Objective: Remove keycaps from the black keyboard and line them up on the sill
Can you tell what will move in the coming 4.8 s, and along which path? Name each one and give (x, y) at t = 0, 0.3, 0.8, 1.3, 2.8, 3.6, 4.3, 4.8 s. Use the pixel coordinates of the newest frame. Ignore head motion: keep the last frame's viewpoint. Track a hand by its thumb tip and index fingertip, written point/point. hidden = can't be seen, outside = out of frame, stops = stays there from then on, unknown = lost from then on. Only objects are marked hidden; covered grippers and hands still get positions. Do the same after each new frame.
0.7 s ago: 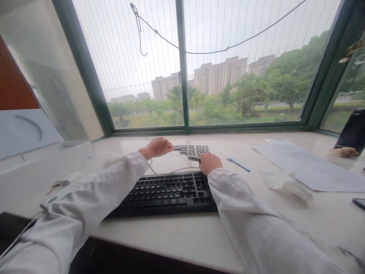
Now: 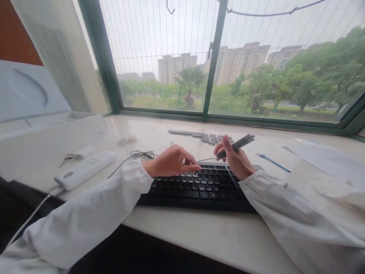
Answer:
dark gray keycap puller tool: (235, 147) (227, 150) (222, 146) (218, 149) (214, 149) (197, 156) (196, 160) (202, 154)
left hand: (199, 169)/(196, 170) (191, 159)/(187, 161) (193, 178)/(192, 176) (195, 177)/(191, 176) (195, 177)/(193, 176) (192, 176)/(193, 173) (192, 174)/(194, 171) (195, 171)/(193, 169)
right hand: (224, 137)/(215, 156) (217, 139)/(210, 159) (211, 138)/(209, 157) (207, 140)/(211, 159) (201, 141)/(207, 157) (186, 155)/(191, 166) (186, 158)/(191, 168) (194, 153)/(201, 161)

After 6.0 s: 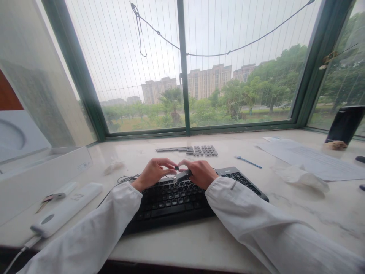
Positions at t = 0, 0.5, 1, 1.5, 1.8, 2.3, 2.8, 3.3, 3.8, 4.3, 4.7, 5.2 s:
dark gray keycap puller tool: (183, 176) (182, 176) (178, 181) (180, 179) (181, 176) (181, 177) (180, 178) (180, 180) (179, 179) (179, 179) (181, 175) (188, 162)
small black keycap: (176, 167) (177, 169) (176, 174) (178, 170) (179, 168) (174, 149) (176, 149) (175, 149) hidden hidden hidden hidden
left hand: (178, 171)/(176, 168) (178, 172)/(178, 170) (178, 177)/(176, 175) (180, 173)/(177, 171) (179, 169)/(179, 167) (175, 151)/(174, 150) (175, 151)/(175, 150) (176, 151)/(175, 150) (176, 151)/(175, 149) (176, 151)/(176, 149) (175, 150)/(175, 149) (171, 177)/(170, 180)
right hand: (185, 172)/(179, 166) (187, 175)/(180, 169) (186, 177)/(180, 174) (188, 176)/(181, 172) (186, 172)/(181, 168) (191, 177)/(186, 170) (190, 178)/(187, 172) (190, 178)/(186, 173) (189, 178)/(186, 173) (189, 178)/(186, 173) (190, 174)/(186, 170) (190, 161)/(189, 163)

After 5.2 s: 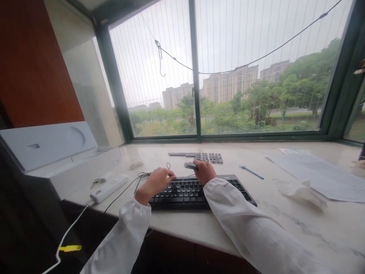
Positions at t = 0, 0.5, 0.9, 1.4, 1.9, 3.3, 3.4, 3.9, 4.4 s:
dark gray keycap puller tool: (192, 166) (200, 155) (192, 157) (189, 162) (191, 162) (173, 169) (173, 169) (172, 173) (175, 172)
left hand: (176, 176)/(176, 179) (173, 188)/(178, 184) (173, 190)/(179, 187) (172, 189)/(178, 187) (172, 188)/(178, 187) (176, 188)/(175, 187) (176, 187)/(175, 186) (176, 187)/(174, 186) (171, 180)/(169, 177)
right hand: (193, 165)/(193, 167) (191, 154)/(193, 161) (184, 156)/(188, 165) (180, 162)/(185, 168) (181, 159)/(186, 167) (167, 171)/(173, 177) (167, 171)/(173, 178) (166, 171)/(171, 178) (172, 173)/(175, 175)

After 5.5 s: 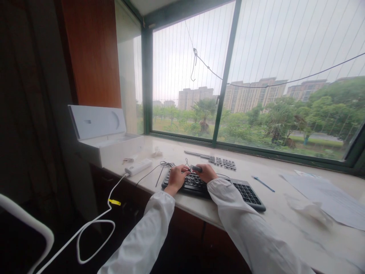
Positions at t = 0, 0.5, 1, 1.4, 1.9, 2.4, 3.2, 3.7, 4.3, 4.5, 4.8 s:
dark gray keycap puller tool: (197, 169) (221, 168) (226, 172) stops
small black keycap: (189, 170) (190, 171) (191, 155) (196, 153) hidden hidden hidden hidden hidden hidden hidden
left hand: (190, 173)/(189, 170) (190, 173)/(190, 171) (192, 158)/(191, 156) (196, 155)/(197, 154) (199, 155)/(199, 155) stops
right hand: (194, 171)/(194, 172) (223, 168)/(221, 168) (228, 171)/(227, 170) (228, 168)/(230, 172) (228, 168)/(229, 173) (228, 167)/(228, 173) stops

